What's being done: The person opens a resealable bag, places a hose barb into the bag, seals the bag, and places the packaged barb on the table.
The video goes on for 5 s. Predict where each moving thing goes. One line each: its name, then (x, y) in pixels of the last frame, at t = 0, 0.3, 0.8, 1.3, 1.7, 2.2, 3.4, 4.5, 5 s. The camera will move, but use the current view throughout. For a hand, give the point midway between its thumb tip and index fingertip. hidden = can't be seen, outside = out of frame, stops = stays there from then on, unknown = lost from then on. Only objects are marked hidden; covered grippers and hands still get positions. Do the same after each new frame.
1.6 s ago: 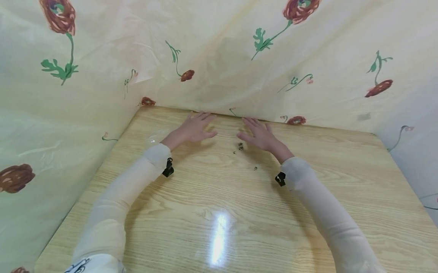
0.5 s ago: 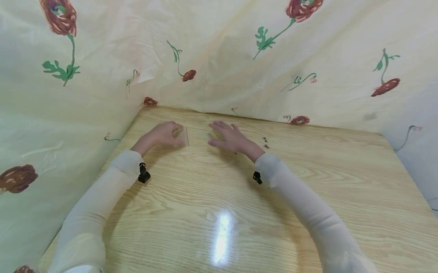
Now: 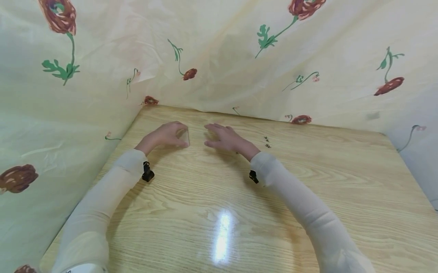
clear resealable plastic bag: (179, 139) (179, 140) (177, 144) (179, 151) (180, 154) (180, 153) (177, 153) (198, 137) (226, 127)
left hand: (195, 135) (196, 135) (198, 136) (200, 137) (200, 137) (196, 138) (195, 139) (210, 118) (230, 113)
right hand: (212, 134) (208, 136) (203, 142) (202, 147) (205, 149) (206, 147) (206, 146) (224, 126) (244, 121)

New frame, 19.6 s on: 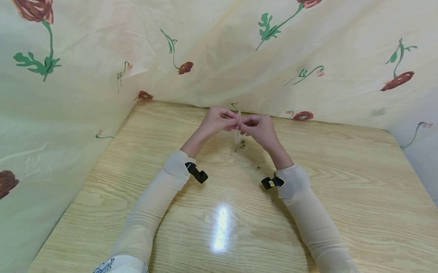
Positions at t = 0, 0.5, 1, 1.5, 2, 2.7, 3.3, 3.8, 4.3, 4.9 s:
left hand: (246, 119) (245, 119) (244, 120) (240, 118) (243, 117) (237, 114) (240, 113) (251, 120) (251, 125) (248, 125)
right hand: (245, 124) (245, 121) (245, 122) (250, 120) stops

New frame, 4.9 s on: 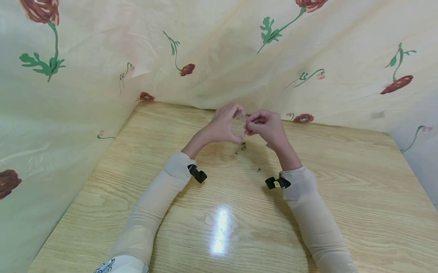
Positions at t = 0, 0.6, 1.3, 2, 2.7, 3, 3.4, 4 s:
clear resealable plastic bag: (239, 127) (237, 129) (233, 133) stops
left hand: (249, 127) (248, 130) (242, 134) (241, 133) (240, 135) stops
right hand: (254, 122) (252, 126) (258, 122) (259, 129) (259, 147) (262, 149) (265, 158) (265, 169)

